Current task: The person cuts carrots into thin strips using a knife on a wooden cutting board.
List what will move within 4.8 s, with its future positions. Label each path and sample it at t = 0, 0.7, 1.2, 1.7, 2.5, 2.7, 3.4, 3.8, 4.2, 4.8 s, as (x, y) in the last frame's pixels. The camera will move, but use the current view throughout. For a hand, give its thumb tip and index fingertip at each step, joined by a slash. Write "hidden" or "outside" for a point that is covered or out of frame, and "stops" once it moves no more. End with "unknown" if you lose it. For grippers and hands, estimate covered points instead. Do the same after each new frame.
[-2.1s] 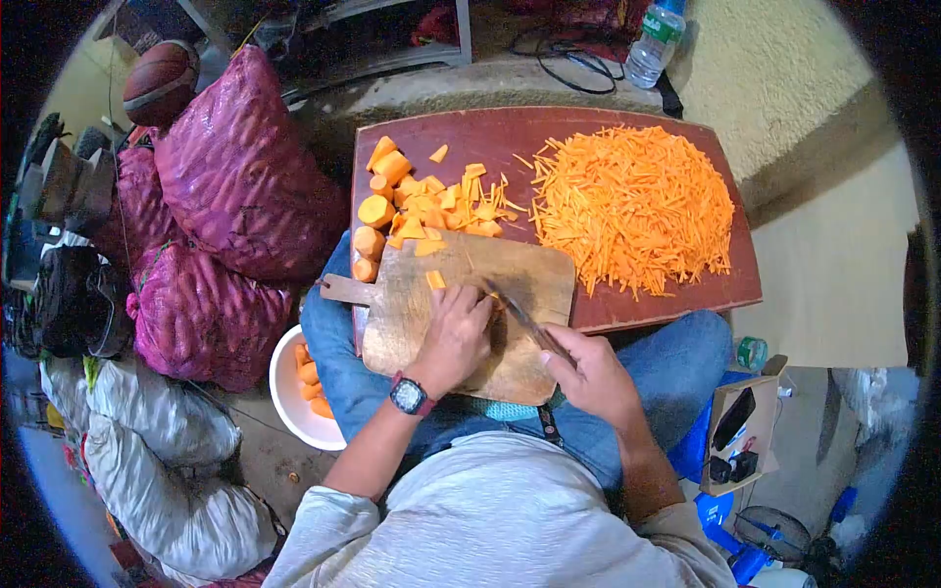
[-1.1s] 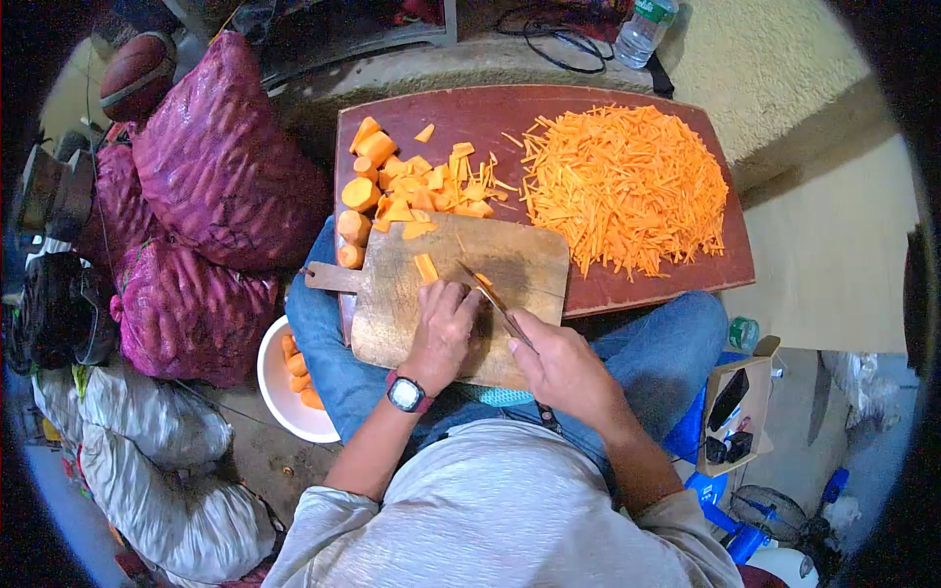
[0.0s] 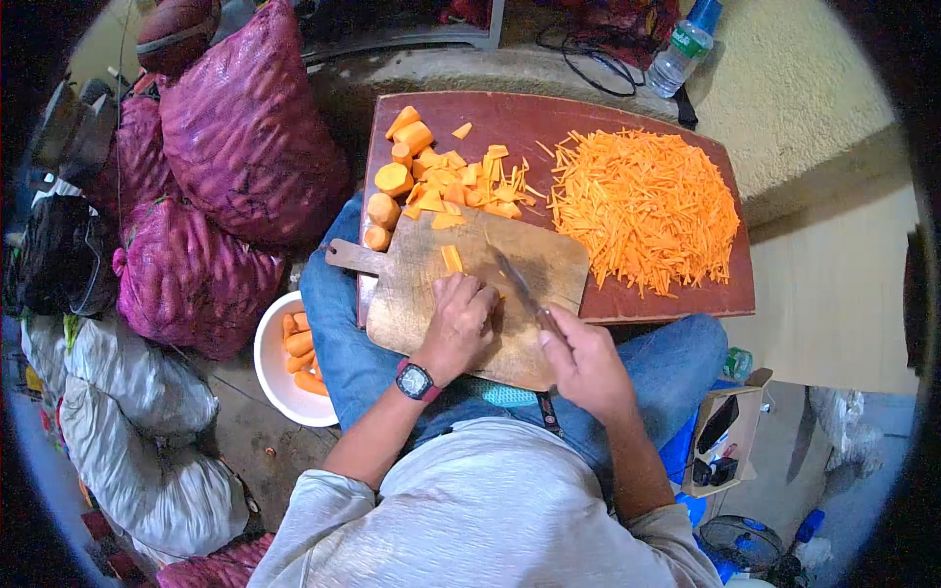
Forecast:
kitchen knife: (526, 294) (579, 280) (495, 289) (496, 298) (556, 342) (540, 337) (510, 324) (498, 311) (498, 314) (534, 314)
tapered carrot slice: (494, 298) (458, 289) (459, 289) (460, 290) hidden hidden hidden hidden hidden (453, 294)
rectangular carrot slice: (451, 259) (454, 259) (454, 253) (454, 260) (490, 293) (491, 293) (486, 297) (481, 293) (484, 295) hidden
left hand: (489, 320)/(496, 296) (440, 270)/(445, 245) (446, 269)/(449, 257) (432, 255)/(427, 247) (481, 308)/(487, 295) (481, 314)/(487, 300) (472, 331)/(483, 296) (473, 318)/(482, 300) (475, 310)/(479, 297) (453, 306)/(452, 290)
right hand: (541, 337)/(537, 316) (591, 311)/(587, 290) (503, 316)/(500, 303) (515, 334)/(517, 319) (574, 377)/(565, 347) (547, 365)/(544, 338) (524, 369)/(524, 343) (516, 360)/(517, 332) (512, 360)/(516, 332) (552, 355)/(546, 341)

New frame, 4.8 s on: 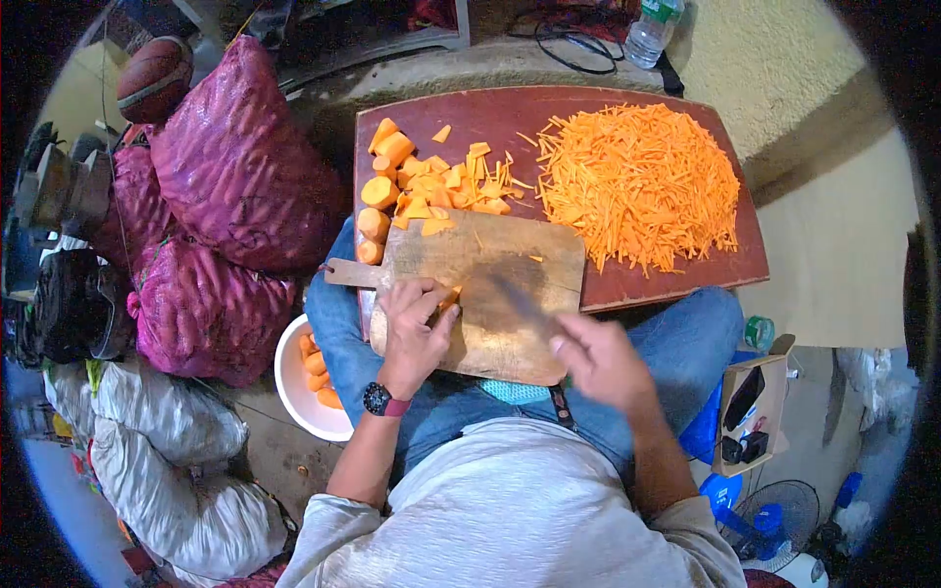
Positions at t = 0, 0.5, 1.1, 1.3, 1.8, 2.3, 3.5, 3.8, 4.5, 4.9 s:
kitchen knife: (529, 309) (519, 308) (509, 325) (502, 320) (492, 309) (493, 311) (563, 233) (562, 242) (540, 286) (520, 316)
tapered carrot slice: (448, 298) (478, 312) (481, 303) (482, 304) (481, 308) (483, 306) hidden hidden hidden hidden
left hand: (450, 310)/(446, 294) (484, 321)/(483, 305) (473, 331)/(481, 306) (470, 333)/(481, 302) (473, 334)/(482, 301) (473, 333)/(477, 303) (452, 262)/(450, 255) (437, 202)/(438, 187) (487, 313)/(493, 293) (482, 323)/(496, 296)
right hand: (552, 348)/(546, 334) (536, 345)/(531, 323) (530, 368)/(525, 338) (520, 368)/(520, 342) (514, 353)/(513, 329) (513, 349)/(509, 328) (579, 257)/(565, 239) (581, 265)/(563, 250) (553, 321)/(548, 310) (542, 366)/(538, 328)

